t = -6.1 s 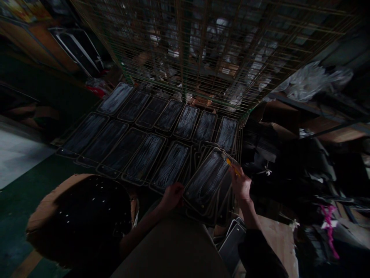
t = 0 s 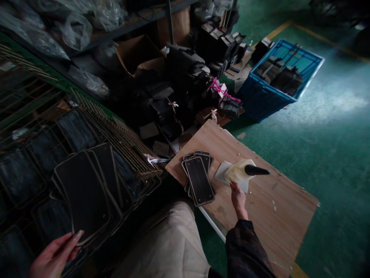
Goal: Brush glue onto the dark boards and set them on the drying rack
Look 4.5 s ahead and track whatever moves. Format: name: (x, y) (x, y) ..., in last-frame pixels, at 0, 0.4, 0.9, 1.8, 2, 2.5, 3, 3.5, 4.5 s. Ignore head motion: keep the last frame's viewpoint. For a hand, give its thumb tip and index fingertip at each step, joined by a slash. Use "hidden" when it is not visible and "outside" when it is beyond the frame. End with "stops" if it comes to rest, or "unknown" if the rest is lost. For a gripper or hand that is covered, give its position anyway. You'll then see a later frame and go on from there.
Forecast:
yellow-handled glue brush: (232, 182) (236, 186) (239, 191) (183, 168) (81, 183) (35, 176) (22, 268) (7, 187) (21, 176)
dark board with tan edging: (84, 196) (84, 196) (83, 195) (69, 202) (70, 203) (68, 204) (51, 210) (56, 209) (57, 207)
left hand: (84, 235)/(76, 233) (85, 236)/(77, 233) (84, 236)/(75, 234) (64, 236)/(68, 236) (64, 237)/(67, 236) (68, 236)/(70, 234) (53, 246)/(61, 239) (60, 243)/(65, 236) (58, 243)/(65, 236)
right hand: (231, 184)/(231, 182) (237, 187)/(236, 185) (249, 190)/(244, 190) (195, 176)/(195, 168) (80, 188)/(91, 175) (35, 183)/(43, 177) (18, 277)/(28, 265) (1, 191)/(17, 181) (16, 179)/(30, 172)

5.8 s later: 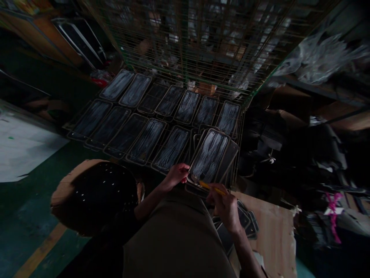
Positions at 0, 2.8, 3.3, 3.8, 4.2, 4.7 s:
yellow-handled glue brush: (208, 186) hidden hidden (222, 146) (224, 144) (211, 183)
dark board with tan edging: (209, 158) (151, 82) (151, 89) stops
dark board with tan edging: hidden (177, 101) (177, 101) (177, 101) (193, 141) (193, 140)
left hand: (190, 173)/(190, 169) (143, 86)/(143, 85) (136, 97)/(136, 95) (182, 164)/(180, 165) (188, 172)/(184, 176) (189, 172)/(185, 176)

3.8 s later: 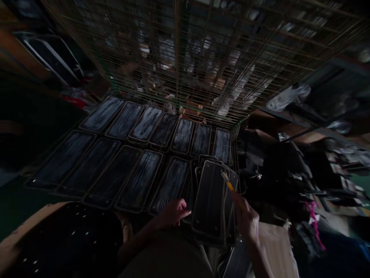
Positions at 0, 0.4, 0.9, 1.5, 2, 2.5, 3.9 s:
yellow-handled glue brush: (231, 188) (231, 184) (230, 238) (228, 178) (216, 227) (226, 202) (227, 174)
left hand: (189, 210)/(186, 210) (197, 219)/(192, 224) (199, 220)/(193, 225) (198, 221)/(194, 224) (196, 222)/(194, 222) stops
right hand: (236, 204)/(231, 195) (234, 192)/(229, 185) (237, 250)/(229, 239) (233, 182)/(229, 177) (224, 230)/(216, 225) (236, 207)/(231, 203) (233, 177)/(229, 174)

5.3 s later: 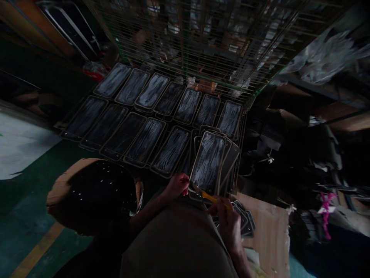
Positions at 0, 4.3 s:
yellow-handled glue brush: (212, 198) (231, 178)
dark board with tan edging: (208, 164) (171, 97)
right hand: (221, 202)/(216, 200) (218, 184)/(218, 174)

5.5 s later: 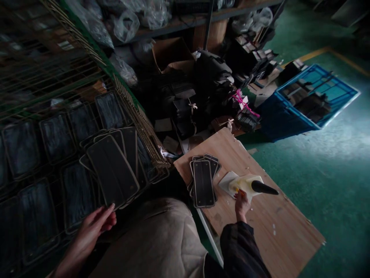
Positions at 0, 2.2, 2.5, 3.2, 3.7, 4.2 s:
yellow-handled glue brush: (238, 192) (160, 153) (71, 150) (92, 177) (76, 192) (79, 165)
dark board with tan edging: (113, 170) (95, 178) (97, 178) (92, 177) stops
left hand: (117, 208)/(114, 214) (94, 208)/(97, 212) (97, 206)/(96, 212) (92, 209)/(92, 216) stops
right hand: (239, 190)/(239, 191) (166, 159)/(169, 153) (72, 155)/(75, 149) (95, 181)/(94, 177) (72, 189)/(80, 187) (79, 168)/(81, 165)

